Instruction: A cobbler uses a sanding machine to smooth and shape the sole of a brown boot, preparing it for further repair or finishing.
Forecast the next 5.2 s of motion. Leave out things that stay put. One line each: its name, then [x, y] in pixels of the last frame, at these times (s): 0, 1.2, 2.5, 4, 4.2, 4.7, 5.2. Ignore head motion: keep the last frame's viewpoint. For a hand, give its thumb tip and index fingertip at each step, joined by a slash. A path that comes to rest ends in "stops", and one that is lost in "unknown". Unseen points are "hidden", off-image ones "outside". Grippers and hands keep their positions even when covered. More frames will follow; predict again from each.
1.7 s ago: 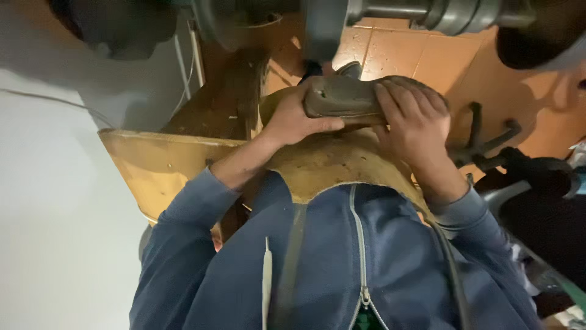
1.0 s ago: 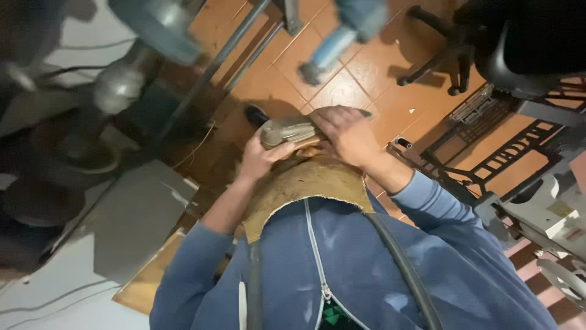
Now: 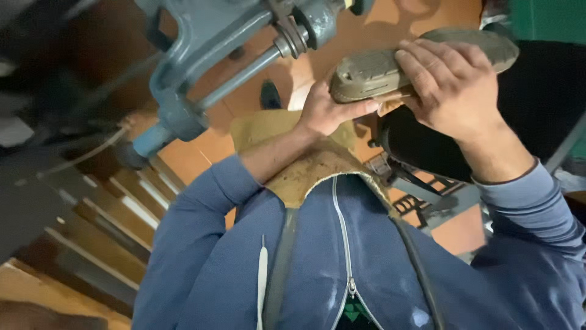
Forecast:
brown boot: [417, 72] [425, 81] [421, 79] [412, 75] stops
left hand: [375, 108]/[366, 76] [372, 123]/[364, 87] [366, 109]/[361, 82] [358, 100]/[349, 69] [361, 101]/[361, 78] [360, 102]/[360, 78] [364, 111]/[356, 83]
right hand: [391, 90]/[398, 56] [389, 116]/[402, 68] [379, 103]/[392, 61] [376, 93]/[390, 56] [373, 93]/[388, 55] [372, 92]/[388, 55] [383, 97]/[388, 60]

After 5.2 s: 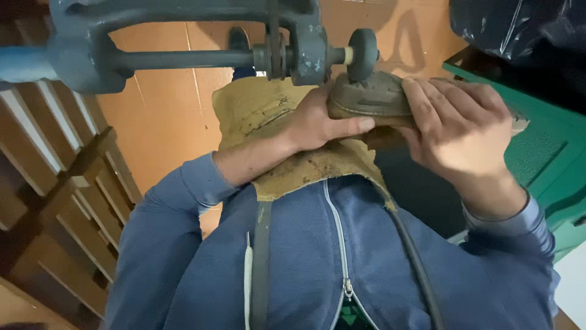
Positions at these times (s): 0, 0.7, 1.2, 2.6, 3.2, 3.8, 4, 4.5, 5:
left hand: [368, 126]/[361, 98] [368, 121]/[364, 93] [367, 123]/[362, 83] [367, 125]/[363, 85] [362, 121]/[353, 81] [366, 135]/[366, 94] [367, 133]/[368, 89] [365, 124]/[360, 82] [372, 127]/[374, 94]
right hand: [395, 118]/[406, 85] [388, 116]/[405, 84] [391, 116]/[404, 86] [390, 122]/[404, 88] [385, 118]/[400, 85] [396, 135]/[408, 101] [392, 130]/[407, 99] [394, 119]/[404, 89] [396, 127]/[409, 92]

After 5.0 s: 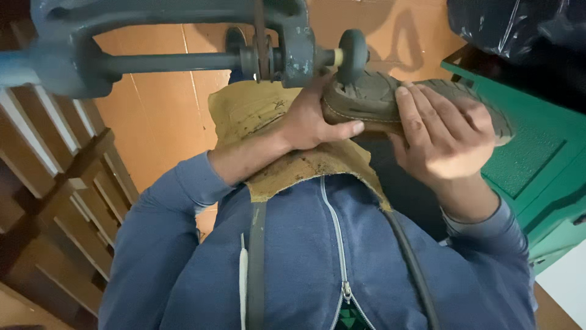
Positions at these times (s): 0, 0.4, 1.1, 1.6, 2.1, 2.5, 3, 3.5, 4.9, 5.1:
brown boot: [412, 107] [409, 98] [405, 96] [406, 99] [412, 109] [408, 119] [405, 116] [411, 116] [411, 108] [417, 117]
left hand: [364, 130]/[366, 96] [358, 119]/[348, 79] [356, 115]/[352, 92] [359, 119]/[351, 82] [363, 134]/[359, 98] [357, 146]/[366, 93] [354, 144]/[363, 89] [357, 141]/[361, 93] [358, 131]/[358, 92] [362, 145]/[363, 100]
right hand: [387, 130]/[400, 93] [383, 116]/[394, 83] [378, 112]/[390, 78] [379, 117]/[393, 83] [389, 132]/[399, 97] [373, 140]/[399, 113] [370, 136]/[387, 92] [372, 134]/[389, 87] [376, 129]/[387, 77] [377, 141]/[393, 89]

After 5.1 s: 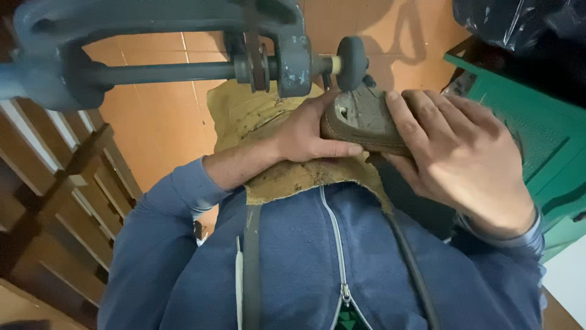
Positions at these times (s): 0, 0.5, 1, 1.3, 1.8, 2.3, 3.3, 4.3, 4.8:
brown boot: [417, 126] [415, 122] [410, 114] [410, 110] [418, 125] [422, 133] [412, 136] [405, 142] [403, 138]
left hand: [360, 153]/[362, 105] [357, 146]/[359, 101] [354, 133]/[357, 93] [353, 130]/[350, 90] [360, 152]/[361, 104] [361, 157]/[373, 100] [337, 124]/[361, 104] [339, 123]/[360, 105] [338, 116]/[360, 104]
right hand: [375, 151]/[392, 99] [379, 148]/[391, 93] [378, 140]/[387, 85] [380, 135]/[387, 79] [380, 152]/[393, 99] [383, 150]/[391, 120] [395, 169]/[446, 119] [391, 169]/[441, 130] [387, 169]/[432, 125]

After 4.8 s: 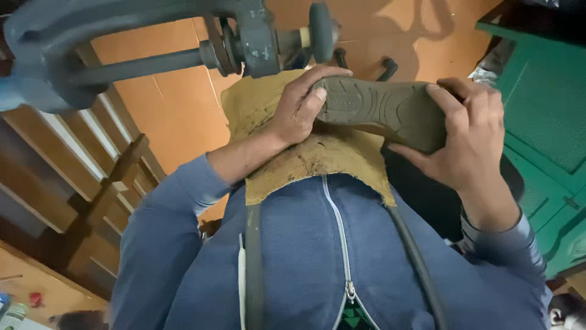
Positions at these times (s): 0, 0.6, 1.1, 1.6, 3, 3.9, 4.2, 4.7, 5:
brown boot: [399, 110] [396, 104] [397, 87] [407, 82] [407, 65] [402, 64] stops
left hand: [324, 93]/[349, 78] [326, 89]/[349, 76] [354, 126]/[346, 71] [353, 118]/[338, 79] [349, 93]/[334, 57] [346, 85]/[332, 63] [350, 84]/[338, 55] [351, 84]/[336, 58] [344, 86]/[333, 60]
right hand: [389, 148]/[431, 91] [362, 134]/[372, 72] [375, 123]/[374, 59] [399, 92]/[372, 57] [377, 85]/[371, 34] [362, 100]/[369, 35] [361, 96]/[370, 32] [375, 87]/[375, 34] [359, 90]/[372, 37]

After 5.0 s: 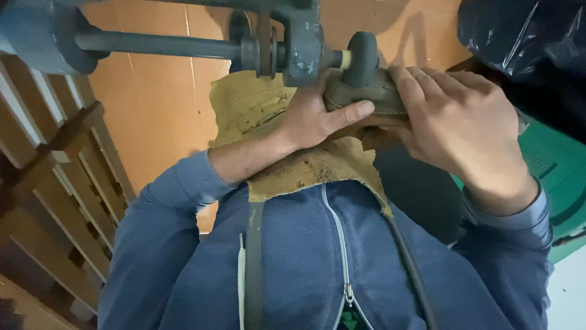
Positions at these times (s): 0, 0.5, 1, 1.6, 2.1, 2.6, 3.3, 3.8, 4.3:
brown boot: [419, 103] [423, 110] [419, 106] [417, 105] [394, 124] [399, 156] [404, 176] [394, 177] [388, 178]
left hand: [367, 112]/[354, 84] [381, 120]/[362, 92] [377, 118]/[364, 85] [374, 114]/[360, 87] [365, 159]/[365, 109] [364, 207]/[387, 157] [359, 234]/[372, 202] [355, 239]/[367, 202] [351, 235]/[372, 201]
right hand: [378, 119]/[402, 75] [403, 136]/[409, 80] [381, 121]/[406, 78] [372, 125]/[403, 78] [407, 136]/[393, 95] [393, 146]/[390, 127] [401, 182]/[397, 161] [384, 183]/[387, 168] [385, 170]/[378, 155]

